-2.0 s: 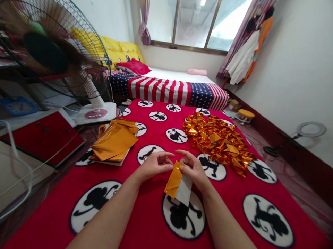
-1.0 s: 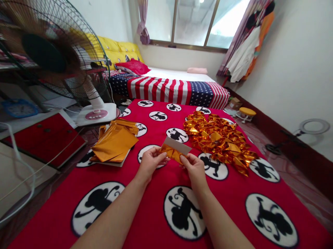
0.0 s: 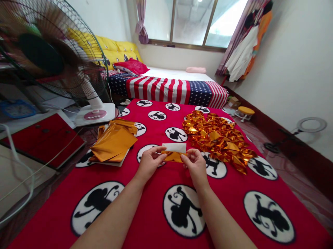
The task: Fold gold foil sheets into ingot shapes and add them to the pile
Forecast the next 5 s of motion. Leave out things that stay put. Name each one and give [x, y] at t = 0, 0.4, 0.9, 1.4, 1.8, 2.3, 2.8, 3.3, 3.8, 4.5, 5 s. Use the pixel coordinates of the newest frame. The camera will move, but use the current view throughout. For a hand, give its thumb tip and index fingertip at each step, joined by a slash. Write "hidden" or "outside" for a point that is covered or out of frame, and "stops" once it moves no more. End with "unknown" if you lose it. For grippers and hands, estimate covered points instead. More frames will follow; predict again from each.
folded gold foil sheet with white backing: [174, 152] [173, 152] [173, 152] [173, 152] [172, 152] [169, 154] [170, 154] [170, 154] [170, 153] [167, 157] [167, 156]
left hand: [168, 155]/[166, 149] [168, 153]/[165, 153] [166, 151]/[165, 152] [166, 152]/[165, 153] [164, 152]/[163, 151] [158, 152]/[162, 152] [163, 157]/[170, 159] [170, 163]/[167, 158] [166, 159]/[169, 159] [166, 168]/[168, 165] [165, 164]/[165, 166]
right hand: [182, 155]/[187, 154] [184, 154]/[185, 153] [185, 154]/[185, 155] [183, 154]/[185, 157] [181, 155]/[183, 155] [179, 160]/[175, 159] [178, 158]/[174, 159] [181, 160]/[175, 159] [178, 162]/[175, 159] [173, 167]/[172, 167] [173, 164]/[174, 167]

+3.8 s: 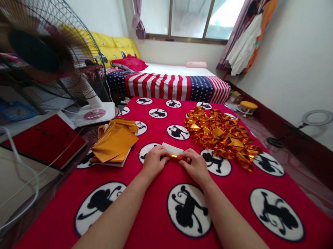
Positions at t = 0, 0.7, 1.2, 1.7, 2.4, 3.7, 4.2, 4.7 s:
left hand: [168, 157]/[172, 157] [169, 167]/[171, 164] [168, 163]/[168, 165] [168, 162]/[167, 165] [167, 161]/[166, 164] [170, 161]/[167, 164] stops
right hand: [181, 160]/[178, 158] [176, 166]/[175, 166] [176, 162]/[177, 166] [175, 161]/[178, 165] [176, 162]/[178, 166] [176, 162]/[178, 166] [181, 164]/[180, 164] [176, 163]/[177, 163]

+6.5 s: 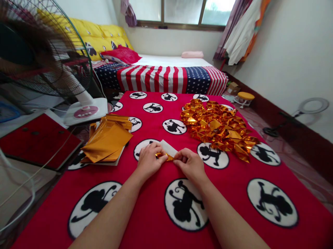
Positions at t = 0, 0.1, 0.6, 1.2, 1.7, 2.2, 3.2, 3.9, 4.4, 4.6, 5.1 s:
left hand: [166, 156]/[165, 158] [167, 157]/[165, 158] [168, 161]/[167, 159] [168, 157]/[167, 159] [168, 157]/[165, 160] [168, 157]/[163, 158] [167, 155]/[169, 157] [169, 156]/[173, 158] stops
right hand: [176, 161]/[175, 159] [176, 161]/[175, 160] [176, 159]/[175, 159] [180, 161]/[175, 160] [176, 160]/[176, 161] [175, 160]/[174, 160] [178, 154]/[176, 146] [182, 159]/[176, 153] [181, 155]/[174, 155] [188, 155]/[177, 154] [177, 160]/[176, 160]

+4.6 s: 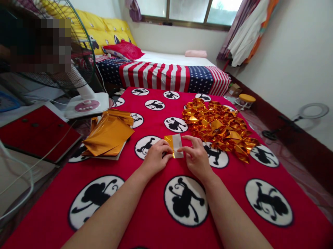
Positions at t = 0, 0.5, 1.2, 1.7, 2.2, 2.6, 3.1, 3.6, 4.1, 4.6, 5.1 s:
left hand: [172, 154]/[174, 155] [171, 154]/[173, 154] [169, 155]/[174, 149] [165, 156]/[171, 159] [170, 157]/[172, 156] [169, 153]/[171, 155] [171, 151]/[172, 149] [174, 151]/[173, 152] [172, 154]/[171, 149] [171, 154]/[169, 153] [170, 152]/[168, 154]
right hand: [188, 153]/[178, 152] [178, 157]/[177, 157] [178, 156]/[176, 156] [178, 156]/[175, 155] [178, 157]/[176, 155] [178, 157]/[176, 154] [177, 152]/[177, 152] [180, 152]/[178, 152] [184, 152]/[178, 154] [181, 155]/[175, 157] [181, 157]/[174, 157]

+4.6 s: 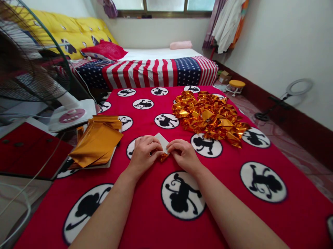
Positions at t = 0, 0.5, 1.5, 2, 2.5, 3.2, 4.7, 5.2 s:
folded gold foil sheet with white backing: [162, 146] [162, 146] [161, 148] [162, 147] [161, 146] [162, 148] [159, 148] [154, 150]
left hand: [164, 151]/[161, 151] [162, 150]/[161, 152] [161, 149]/[160, 151] [161, 150]/[159, 152] [163, 150]/[159, 153] [162, 150]/[159, 154] [160, 152]/[157, 152] [149, 152]/[150, 150]
right hand: [174, 151]/[168, 154] [175, 153]/[167, 154] [168, 155]/[168, 146] [174, 154]/[166, 146] [174, 152]/[165, 147] [166, 153]/[165, 146] [165, 154]/[164, 149] [166, 154]/[164, 149]

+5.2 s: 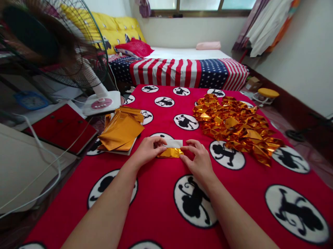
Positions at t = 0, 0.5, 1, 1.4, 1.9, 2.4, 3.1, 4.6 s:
left hand: [166, 149]/[167, 147] [165, 149]/[165, 150] [164, 150]/[163, 149] [164, 151]/[170, 153] [176, 149]/[169, 151] [176, 147]/[168, 149] [178, 147]/[169, 151] [179, 153]/[178, 152]
right hand: [182, 154]/[181, 149] [182, 154]/[180, 149] [182, 154]/[180, 149] [182, 154]/[181, 149] [182, 154]/[181, 149] [182, 154]/[181, 149] [182, 154]/[181, 149] [181, 147]/[181, 147]

